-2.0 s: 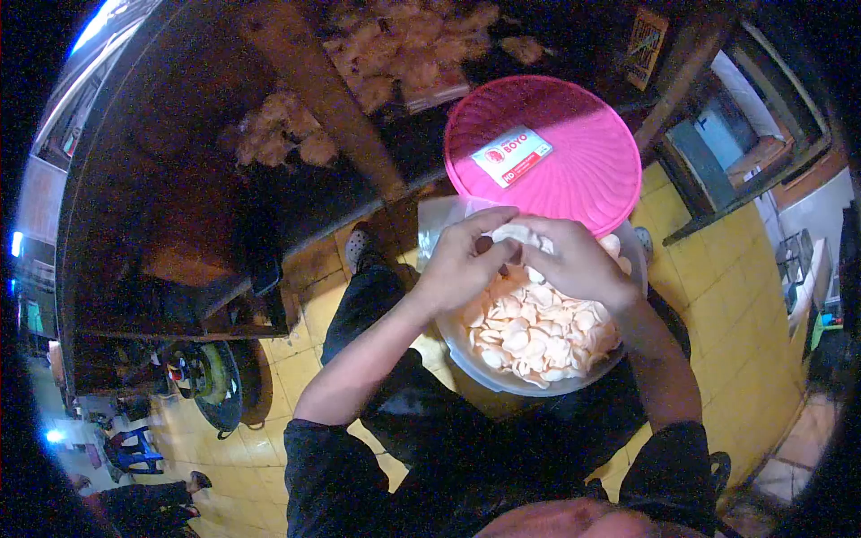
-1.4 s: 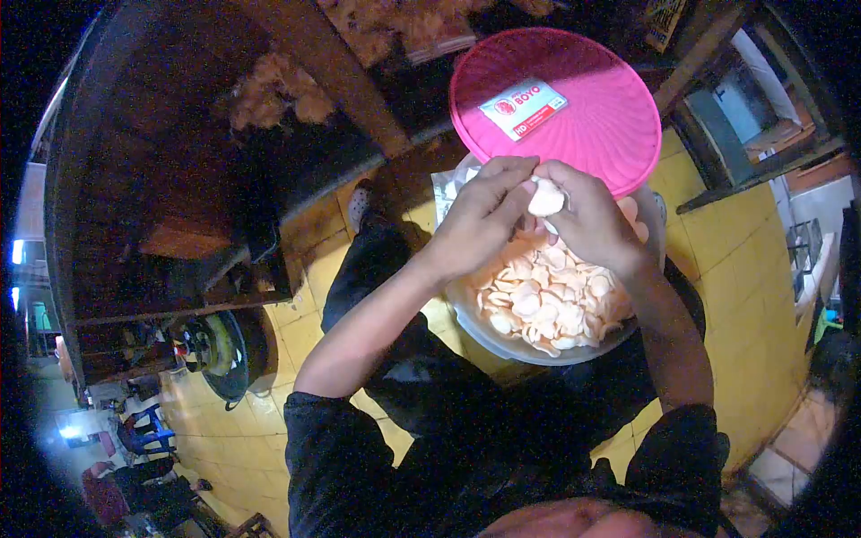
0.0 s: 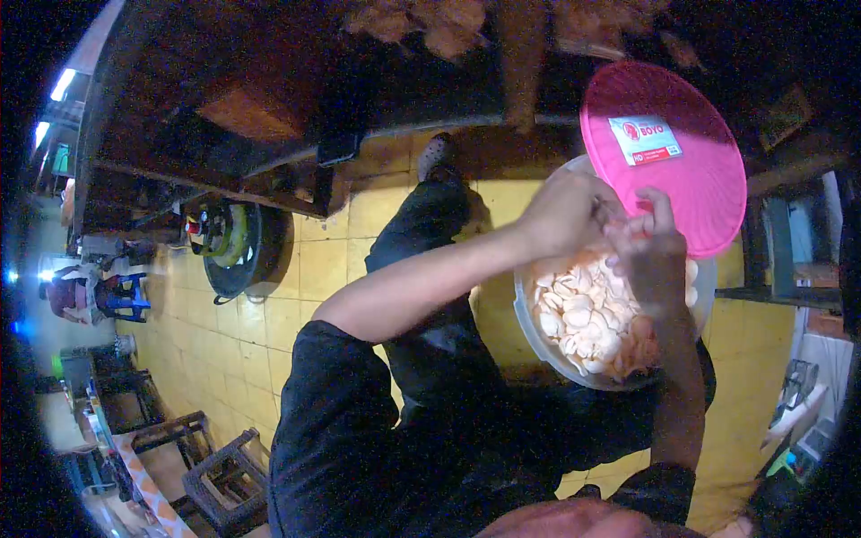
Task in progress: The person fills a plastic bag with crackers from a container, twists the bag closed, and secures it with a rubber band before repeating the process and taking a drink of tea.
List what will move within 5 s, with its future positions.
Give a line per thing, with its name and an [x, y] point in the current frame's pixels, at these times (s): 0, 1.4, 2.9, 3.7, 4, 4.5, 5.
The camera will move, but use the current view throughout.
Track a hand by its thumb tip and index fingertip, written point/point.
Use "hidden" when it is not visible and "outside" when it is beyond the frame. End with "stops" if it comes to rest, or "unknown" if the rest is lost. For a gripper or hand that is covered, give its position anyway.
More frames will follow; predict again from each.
clear plastic bag: [608, 226] [627, 255] [597, 230] [616, 247] [609, 253] [627, 246] [630, 265]
handful of crackers: hidden hidden [616, 273] [643, 217] hidden hidden hidden
left hand: [608, 213]/[621, 208] [645, 213]/[656, 191] [604, 179]/[610, 178] [625, 186]/[625, 178] [643, 211]/[647, 187] [656, 211]/[658, 175] [656, 248]/[654, 254]
right hand: [617, 229]/[634, 190] [646, 224]/[650, 207] [626, 302]/[619, 290] [643, 222]/[651, 206] [642, 232]/[642, 215] [641, 241]/[645, 214] [728, 206]/[713, 196]

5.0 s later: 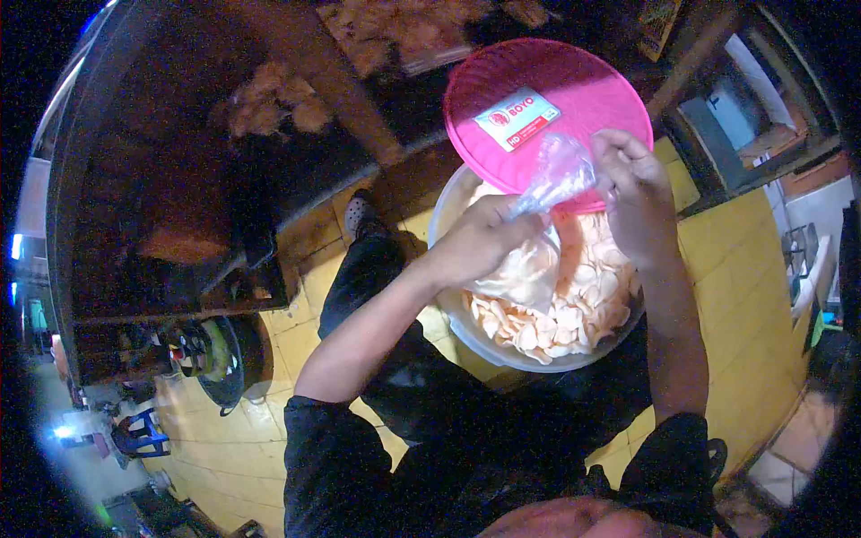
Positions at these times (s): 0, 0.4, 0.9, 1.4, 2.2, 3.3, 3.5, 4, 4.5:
clear plastic bag: [527, 249] [568, 193] [470, 143] [467, 144] [546, 238] [538, 209] [538, 226] [509, 228] [509, 258]
left hand: [543, 222]/[552, 227] [537, 212]/[505, 194] [511, 161]/[536, 156] [508, 177]/[514, 200] [544, 211]/[533, 201] [536, 211]/[521, 200] [523, 226]/[513, 211] [510, 232]/[493, 219] [500, 222]/[512, 204]
right hand: [602, 142]/[587, 140] [579, 143]/[554, 167] [528, 216]/[546, 207] [551, 188]/[556, 186] [542, 184]/[539, 177] [552, 193]/[545, 169] [535, 218]/[533, 201] [521, 213]/[519, 202] [523, 223]/[527, 221]

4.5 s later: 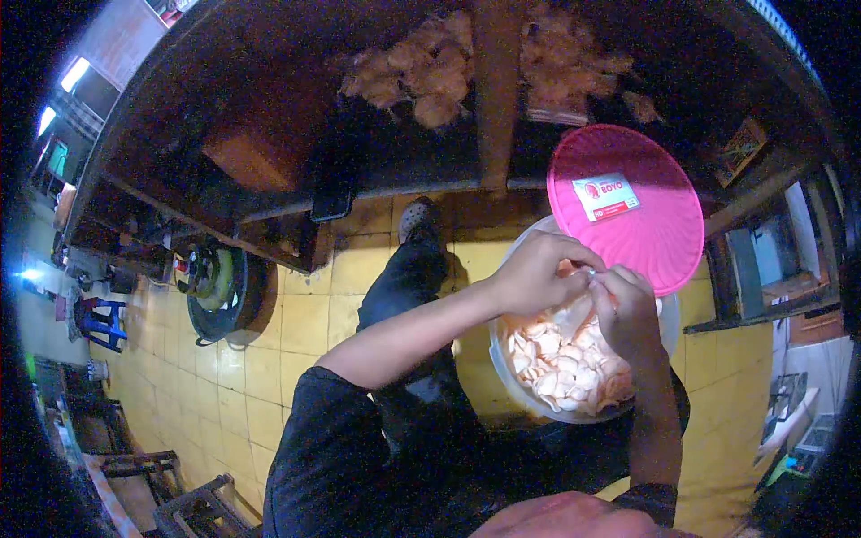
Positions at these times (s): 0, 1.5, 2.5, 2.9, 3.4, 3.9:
left hand: [584, 275]/[597, 264] [596, 208]/[603, 196] [615, 228]/[628, 218] [605, 229]/[610, 223] [605, 229]/[612, 222] [587, 201]/[599, 198]
right hand: [596, 283]/[598, 283] [632, 255]/[636, 240] [626, 231]/[626, 223] [622, 237]/[622, 228] [622, 237]/[622, 227] [697, 220]/[691, 218]

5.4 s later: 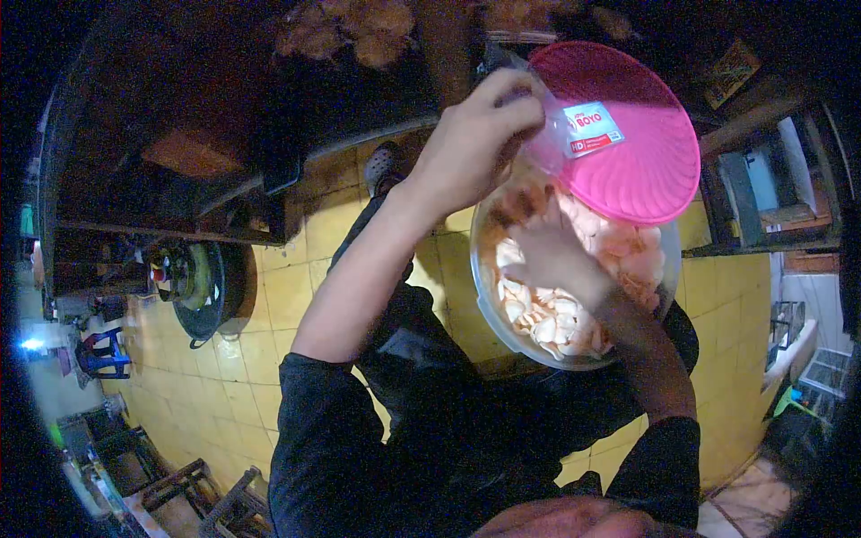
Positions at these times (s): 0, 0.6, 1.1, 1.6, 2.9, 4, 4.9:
clear plastic bag: [535, 121] [547, 149] [511, 143] [503, 153] [521, 139] [522, 158] [565, 199]
handful of crackers: [511, 253] [554, 241] [606, 210] [604, 231] [593, 211] [591, 212] hidden
left hand: [525, 151]/[535, 112] [526, 160]/[552, 145] [567, 182]/[588, 156] [598, 200]/[598, 187] [581, 197]/[593, 183] [580, 222]/[597, 178] [544, 178]/[569, 164]
right hand: [515, 270]/[526, 231] [550, 256]/[544, 217] [608, 202]/[592, 178] [604, 212]/[586, 198] [589, 217]/[587, 187] [599, 208]/[594, 178] [532, 330]/[513, 306]

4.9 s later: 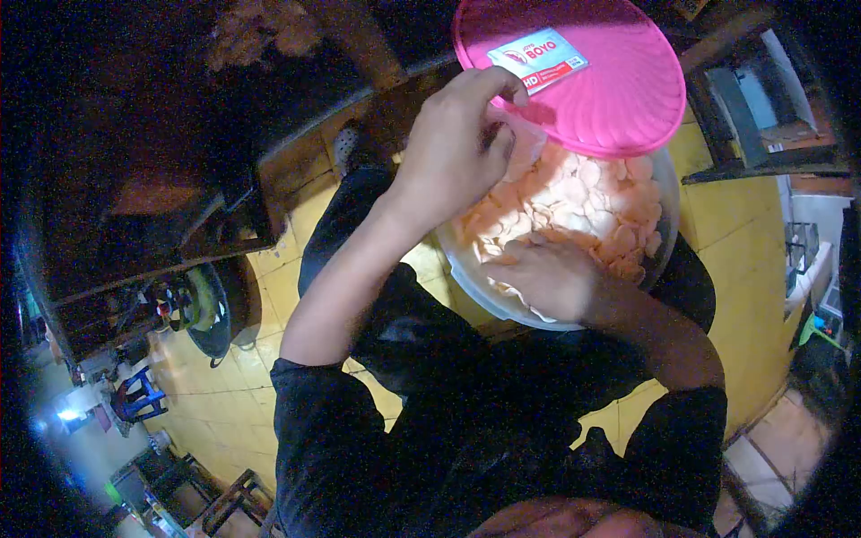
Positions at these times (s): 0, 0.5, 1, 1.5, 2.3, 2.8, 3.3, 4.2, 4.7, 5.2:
clear plastic bag: [518, 145] [521, 164] [519, 148] [540, 183] [544, 183] [539, 175] [517, 166] [548, 165] [581, 155] [584, 160]
handful of crackers: hidden hidden [519, 248] [568, 162] [586, 164] [577, 152] [591, 152] hidden hidden hidden
left hand: [487, 126]/[513, 103] [494, 134]/[515, 134] [499, 123]/[509, 117] [560, 155]/[567, 129] [547, 164]/[559, 149] [549, 125]/[552, 112] [501, 121]/[504, 94] [508, 119]/[510, 96] [556, 100]/[548, 90] [566, 102]/[562, 97]
right hand: [517, 294]/[493, 270] [513, 282]/[500, 273] [545, 254]/[510, 236] [593, 172]/[572, 129] [566, 151]/[581, 137] [556, 144]/[569, 129] [561, 151]/[582, 120] [566, 150]/[564, 133] [619, 116]/[611, 125] [621, 113]/[622, 123]

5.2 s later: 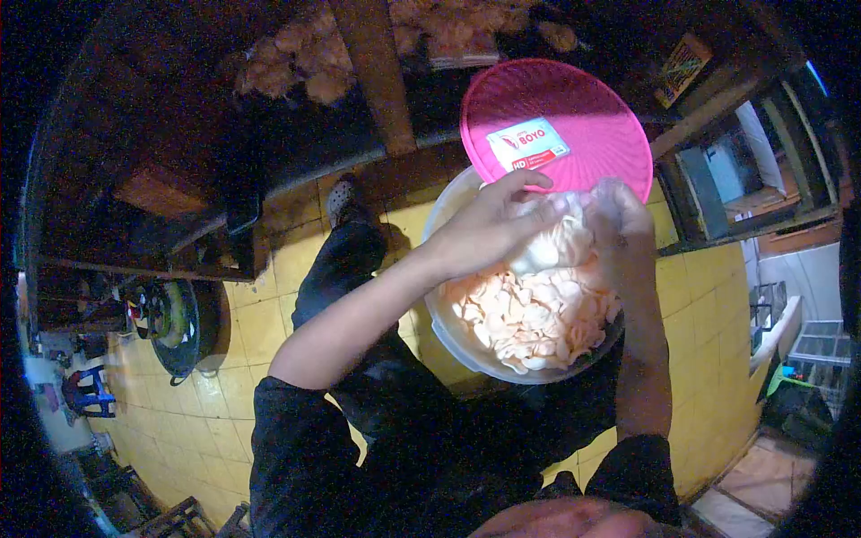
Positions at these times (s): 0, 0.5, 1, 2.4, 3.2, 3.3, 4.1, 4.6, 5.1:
clear plastic bag: [558, 234] [545, 246] [528, 251] [524, 146] [552, 210] [549, 242] [569, 242] [567, 236] [548, 287]
left hand: [550, 187]/[546, 182] [543, 238]/[546, 227] [544, 230]/[550, 224] [568, 182]/[572, 193] [548, 216]/[546, 246] [546, 232]/[535, 245] [566, 228]/[554, 212] [563, 218]/[562, 202] [554, 232]/[562, 227]
right hand: [591, 197]/[591, 204] [616, 185]/[607, 184] [609, 198]/[595, 182] [601, 206]/[587, 214] [561, 233]/[556, 224] [556, 233]/[554, 221] [569, 210]/[576, 198] [587, 202]/[584, 187] [576, 234]/[574, 229]

